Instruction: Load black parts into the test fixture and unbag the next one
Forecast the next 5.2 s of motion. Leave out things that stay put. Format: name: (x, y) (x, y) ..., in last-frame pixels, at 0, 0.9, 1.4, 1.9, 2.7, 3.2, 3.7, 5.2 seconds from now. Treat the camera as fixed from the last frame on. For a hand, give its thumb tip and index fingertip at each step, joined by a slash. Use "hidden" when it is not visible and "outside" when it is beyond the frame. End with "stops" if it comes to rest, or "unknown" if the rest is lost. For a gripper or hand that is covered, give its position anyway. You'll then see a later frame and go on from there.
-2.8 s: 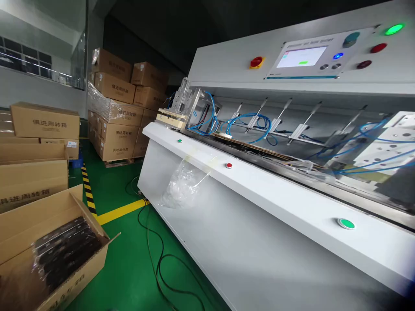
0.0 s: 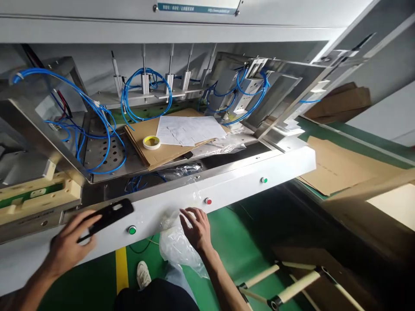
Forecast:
black plastic trim panel: (99, 219) (172, 193) (171, 191) (170, 192) (170, 193) (173, 194) (165, 190) (318, 293)
clear plastic sleeve: hidden hidden hidden (176, 192) (176, 192) (176, 192) (169, 188) (306, 282)
left hand: (91, 227)/(100, 215) (167, 199)/(175, 190) (148, 212)/(151, 210) (145, 199)/(147, 201) (155, 204)/(152, 190) (158, 206)/(157, 195) (155, 193)/(154, 185) unknown
right hand: (183, 215)/(180, 210) (183, 213)/(175, 206) (180, 206)/(176, 201) (195, 190)/(186, 184) (160, 201)/(155, 187) (167, 206)/(161, 192) (164, 194)/(161, 190) (348, 285)/(282, 249)

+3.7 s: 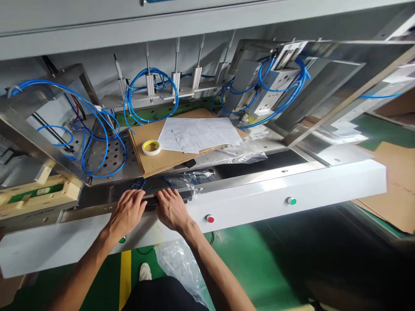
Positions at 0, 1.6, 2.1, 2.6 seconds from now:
black plastic trim panel: (156, 200) outside outside hidden
clear plastic sleeve: (162, 198) outside outside hidden
right hand: (157, 203)/(155, 198) outside/(297, 303) outside unknown

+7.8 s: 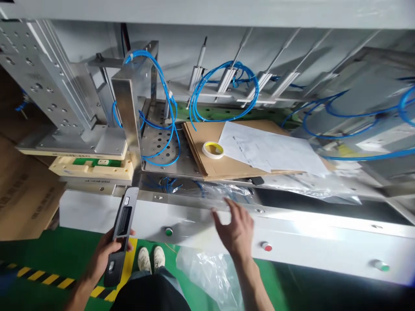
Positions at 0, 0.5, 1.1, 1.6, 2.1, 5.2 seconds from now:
black plastic trim panel: (121, 236) (127, 246) (114, 231) (90, 155) (100, 156) hidden
clear plastic sleeve: (211, 206) (228, 196) (208, 185) (208, 185) (208, 185) hidden
left hand: (121, 239)/(129, 232) (126, 254)/(137, 241) (84, 215)/(103, 214) (60, 172)/(61, 159) (81, 161)/(80, 151) unknown
right hand: (212, 209)/(222, 196) (199, 220)/(205, 196) (130, 235)/(126, 203) unknown

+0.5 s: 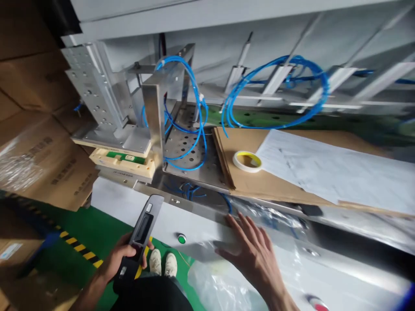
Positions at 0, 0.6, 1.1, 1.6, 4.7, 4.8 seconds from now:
black plastic trim panel: (139, 242) (129, 223) (120, 152) (128, 154) hidden hidden
clear plastic sleeve: (263, 223) (237, 204) (237, 204) (237, 204) hidden hidden
left hand: (136, 249)/(148, 240) (108, 202)/(123, 205) (96, 163)/(99, 153) (113, 156)/(113, 147) unknown
right hand: (220, 241)/(230, 215) (143, 232)/(143, 201) unknown

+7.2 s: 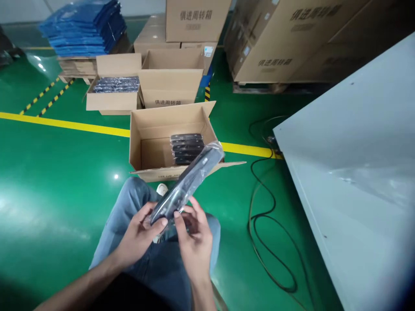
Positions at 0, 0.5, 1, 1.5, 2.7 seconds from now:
black plastic trim panel: (185, 186) (166, 186) (151, 186) (155, 188) (171, 215)
clear plastic sleeve: (187, 184) (167, 186) (153, 188) (158, 191) (187, 217)
left hand: (168, 215)/(166, 211) (157, 222)/(158, 218) unknown
right hand: (176, 211)/(184, 193) (172, 227)/(172, 220) (159, 231)/(159, 221) (172, 226)/(171, 226) (185, 218)/(184, 206)

